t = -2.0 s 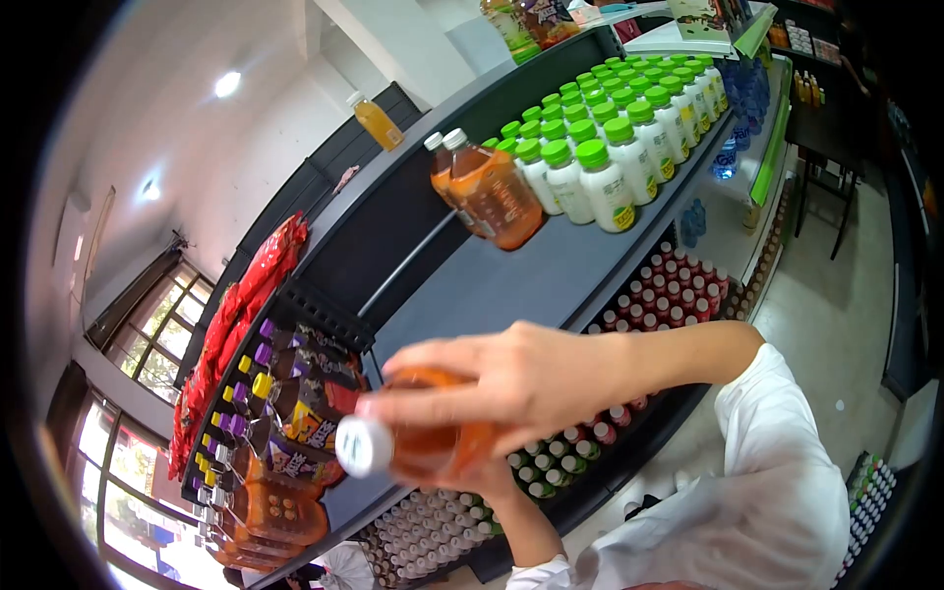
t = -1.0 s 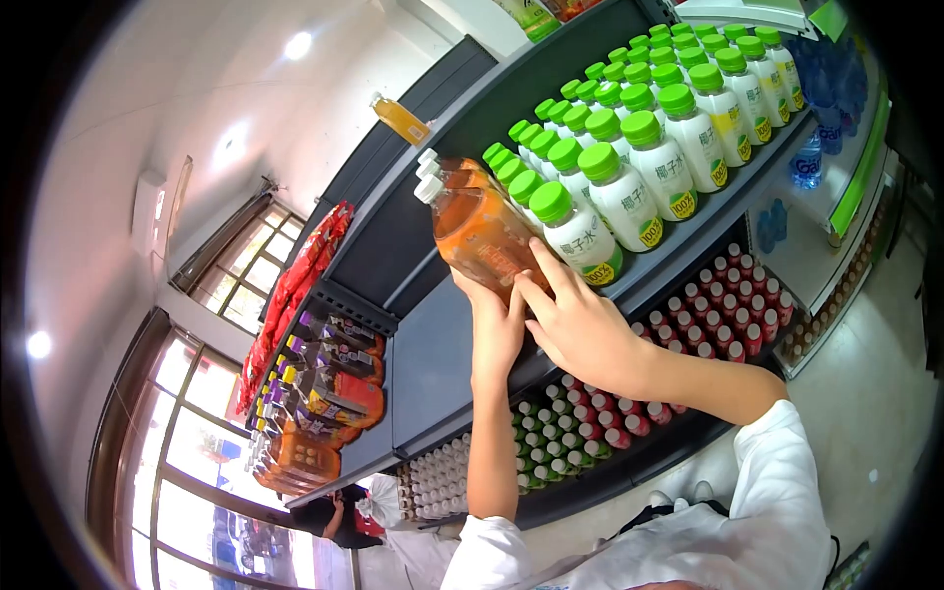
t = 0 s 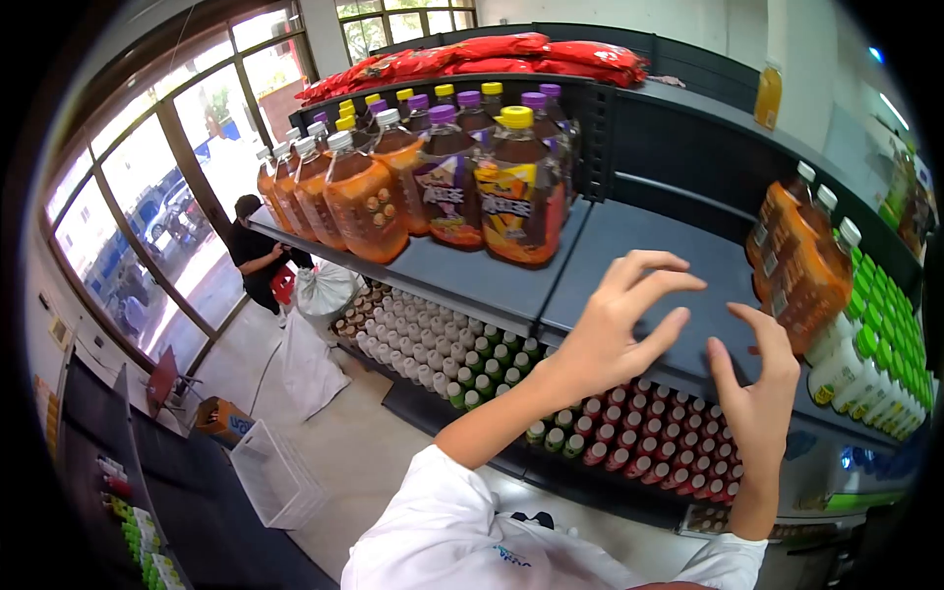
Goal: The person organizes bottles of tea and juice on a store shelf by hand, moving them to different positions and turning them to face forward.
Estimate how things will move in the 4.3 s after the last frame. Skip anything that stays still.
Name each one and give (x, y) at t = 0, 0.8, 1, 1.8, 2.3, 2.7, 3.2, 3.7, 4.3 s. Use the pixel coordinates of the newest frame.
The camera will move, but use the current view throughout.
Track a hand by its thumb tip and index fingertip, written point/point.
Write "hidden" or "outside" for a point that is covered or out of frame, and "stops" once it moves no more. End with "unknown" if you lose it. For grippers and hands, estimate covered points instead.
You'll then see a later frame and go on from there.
orange-label tea bottle with white cap: (364, 204) (361, 191) (362, 190) (309, 282) (716, 263) (742, 200) (742, 202) (741, 201) hidden
left hand: (680, 312)/(692, 281) (372, 244)/(324, 216) (369, 241)/(331, 215) (421, 285)/(385, 249) (716, 311)/(705, 249) (730, 251)/(723, 197) (752, 228)/(733, 180) (742, 234)/(725, 180) (720, 280)/(721, 227)
right hand: (724, 342)/(745, 308) (338, 207)/(359, 156) (336, 206)/(356, 149) (375, 325)/(324, 256) (734, 283)/(766, 215) (717, 212)/(748, 186) (702, 286)/(711, 229) (695, 349)/(701, 261) (602, 197)/(622, 110)

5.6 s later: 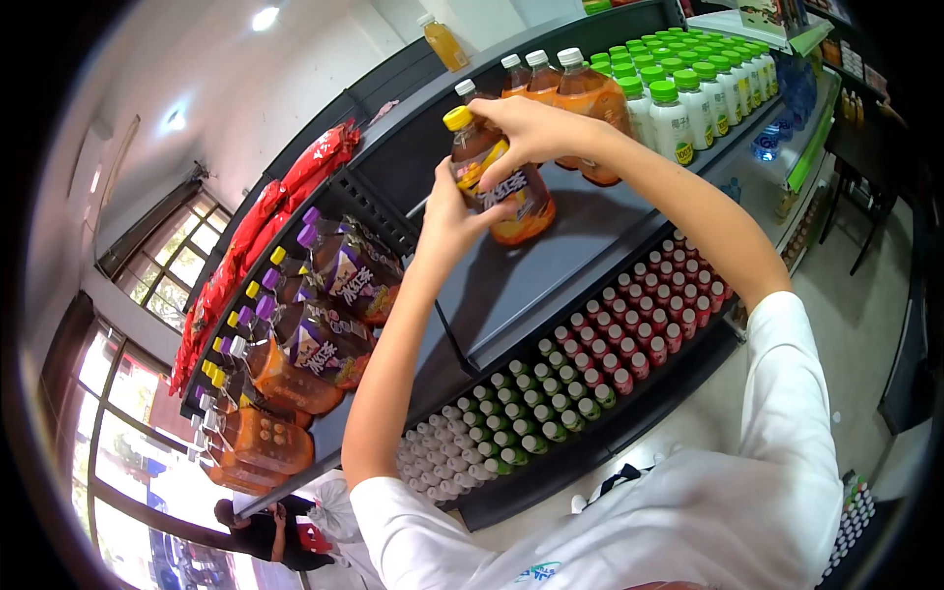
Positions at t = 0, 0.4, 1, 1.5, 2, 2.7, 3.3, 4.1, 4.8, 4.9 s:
iced tea bottle with yellow cap: (499, 180) (513, 143) (493, 154) (485, 113) stops
iced tea bottle with purple cap: (322, 342) (322, 342) (322, 342) (321, 347) (359, 313) (545, 159) (542, 149) (533, 147) stops
iced tea bottle with purple cap: (354, 277) (354, 277) (354, 277) (354, 277) (354, 277) (354, 277) (354, 277) (354, 276) (391, 251) (411, 227)
left hand: (513, 201)/(457, 151) (533, 157)/(474, 126) (467, 214)/(437, 168) (296, 327)/(249, 306) (362, 296)/(312, 251) (550, 139)/(502, 96) (552, 123)/(501, 100) (321, 233)/(300, 241) (385, 220)/(348, 209) (404, 193)/(367, 183)
right hand: (486, 184)/(469, 125) (520, 143)/(467, 106) (477, 161)/(464, 130) (314, 343)/(290, 298) (365, 326)/(314, 265) (548, 162)/(529, 107) (562, 132)/(527, 89) (368, 257)/(350, 217) (405, 261)/(363, 208) (427, 234)/(387, 183)

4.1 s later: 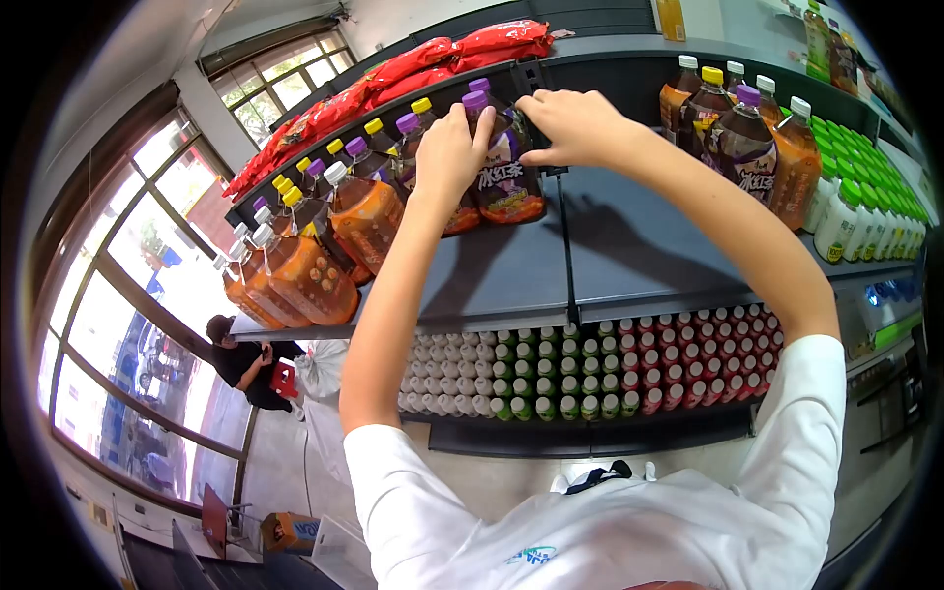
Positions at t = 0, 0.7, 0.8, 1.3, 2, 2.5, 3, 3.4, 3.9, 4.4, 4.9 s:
iced tea bottle with purple cap: (501, 165) (564, 164) (593, 153) (639, 125) (646, 128) (630, 77) stops
iced tea bottle with purple cap: (490, 100) (490, 100) (490, 100) (490, 100) (490, 100) (490, 100) (511, 147) (575, 154) (657, 148) (660, 148) (650, 88)
left hand: (492, 107)/(460, 103) (578, 133)/(543, 99) (608, 119)/(574, 88) (647, 83)/(622, 62) (620, 75)/(604, 72) (485, 106)/(461, 100) (518, 120)/(473, 103) (580, 103)/(544, 94) (654, 165)/(634, 83) (660, 164)/(646, 75) (530, 114)/(508, 63)
right hand: (530, 155)/(530, 108) (570, 182)/(555, 108) (602, 169)/(589, 100) (654, 132)/(636, 80) (648, 87)/(641, 64) (524, 115)/(525, 97) (503, 158)/(501, 103) (576, 159)/(573, 111) (664, 148)/(668, 103) (679, 130)/(641, 61) (518, 114)/(518, 65)

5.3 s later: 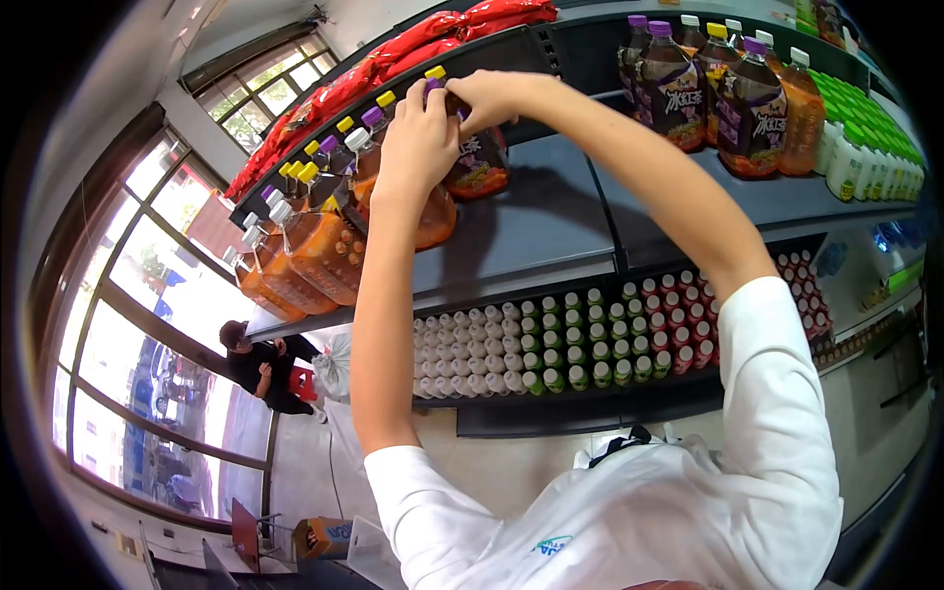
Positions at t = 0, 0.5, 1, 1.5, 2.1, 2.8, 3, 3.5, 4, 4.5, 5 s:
iced tea bottle with purple cap: (466, 147) (492, 137) (642, 127) (703, 118) stops
orange-label tea bottle with white cap: (395, 192) (395, 192) (395, 192) (395, 192) (395, 192) (407, 190) (407, 191) (413, 202) (579, 144) (643, 120) (609, 89)
left hand: (455, 115)/(442, 85) (506, 103)/(460, 50) (652, 60)/(621, 52) (703, 57)/(681, 47) (689, 54)/(676, 47) (383, 130)/(341, 119) (394, 140)/(347, 129) (433, 153)/(419, 153) (580, 74)/(560, 77) (629, 46)/(604, 50) (595, 32)/(572, 33)
right hand: (460, 136)/(463, 100) (489, 149)/(503, 95) (643, 133)/(647, 78) (708, 112)/(699, 49) (712, 112)/(701, 49) (638, 110)/(618, 54) (526, 169)/(505, 107) (433, 231)/(442, 171) (586, 168)/(585, 105) (655, 106)/(654, 63) (653, 76)/(649, 54)

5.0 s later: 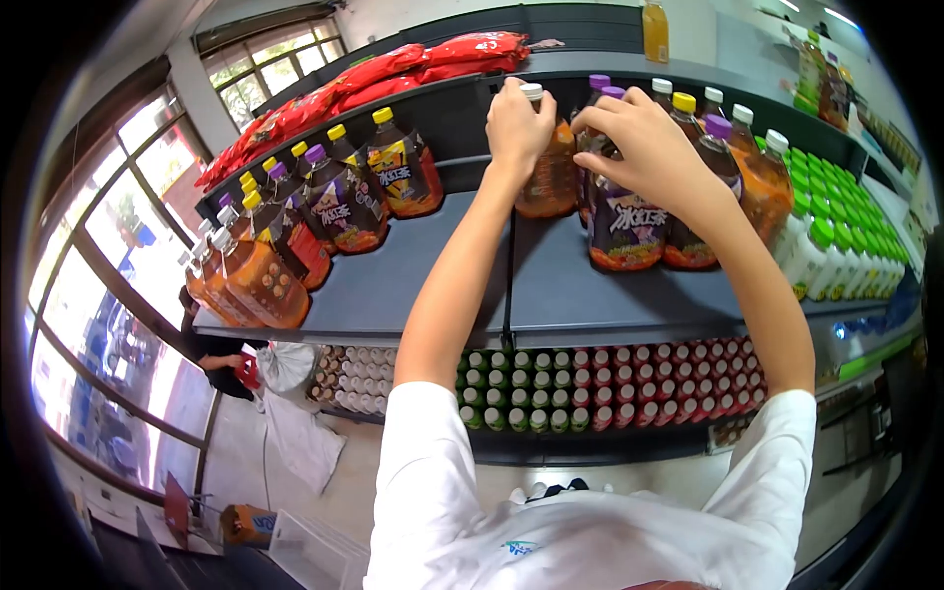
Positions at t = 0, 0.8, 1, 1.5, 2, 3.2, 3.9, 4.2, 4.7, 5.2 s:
orange-label tea bottle with white cap: (543, 159) (546, 154) (534, 114) stops
iced tea bottle with purple cap: (347, 202) (347, 202) (347, 202) (331, 212) (350, 211) (551, 188) (551, 183) (552, 179) stops
left hand: (548, 91)/(525, 90) (552, 105)/(523, 80) (453, 99)/(427, 77) (336, 172)/(309, 145) (354, 151)/(336, 142) (540, 99)/(523, 96) (536, 109)/(528, 99) (541, 111)/(526, 99) (322, 159)/(297, 140) (235, 224)/(227, 224)
right hand: (584, 155)/(586, 129) (594, 149)/(601, 140) (585, 139)/(596, 130) (372, 203)/(379, 170) (363, 216)/(377, 173) (563, 182)/(568, 131) (563, 181)/(583, 141) (563, 170)/(569, 121) (439, 144)/(443, 99) (330, 294)/(334, 249)

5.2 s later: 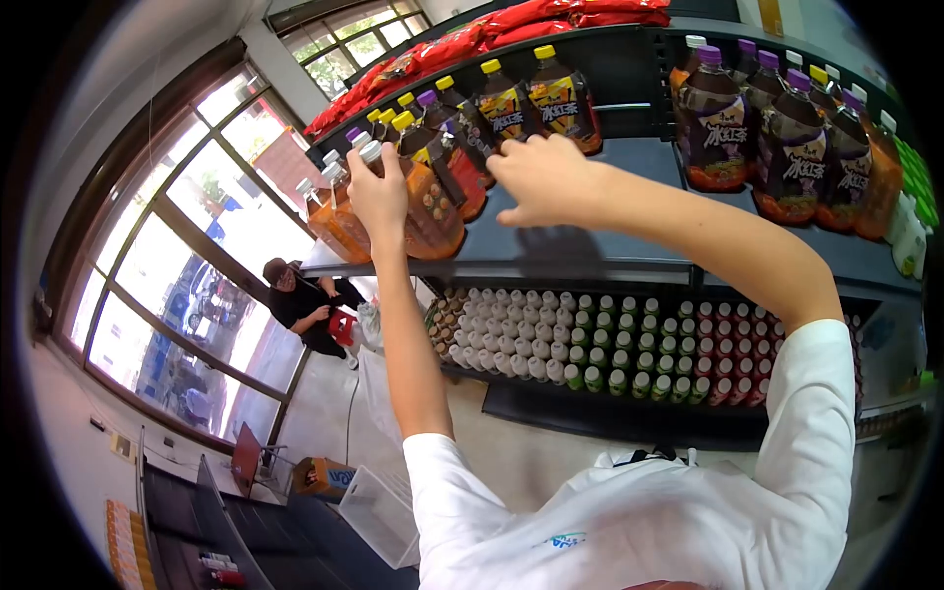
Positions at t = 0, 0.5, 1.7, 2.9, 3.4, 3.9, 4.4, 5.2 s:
orange-label tea bottle with white cap: (417, 206) (553, 189) (745, 170) (742, 162) (743, 160) (737, 153) stops
left hand: (389, 138)/(374, 142) (541, 90)/(525, 86) (758, 72)/(745, 64) (755, 97)/(748, 67) (757, 104)/(748, 63) (753, 105)/(731, 53) (749, 104)/(731, 55) (746, 101)/(732, 55)
right hand: (508, 215)/(512, 169) (542, 198)/(558, 120) (774, 148)/(764, 97) (788, 87)/(790, 84) (785, 100)/(792, 78) (781, 98)/(784, 63) stops

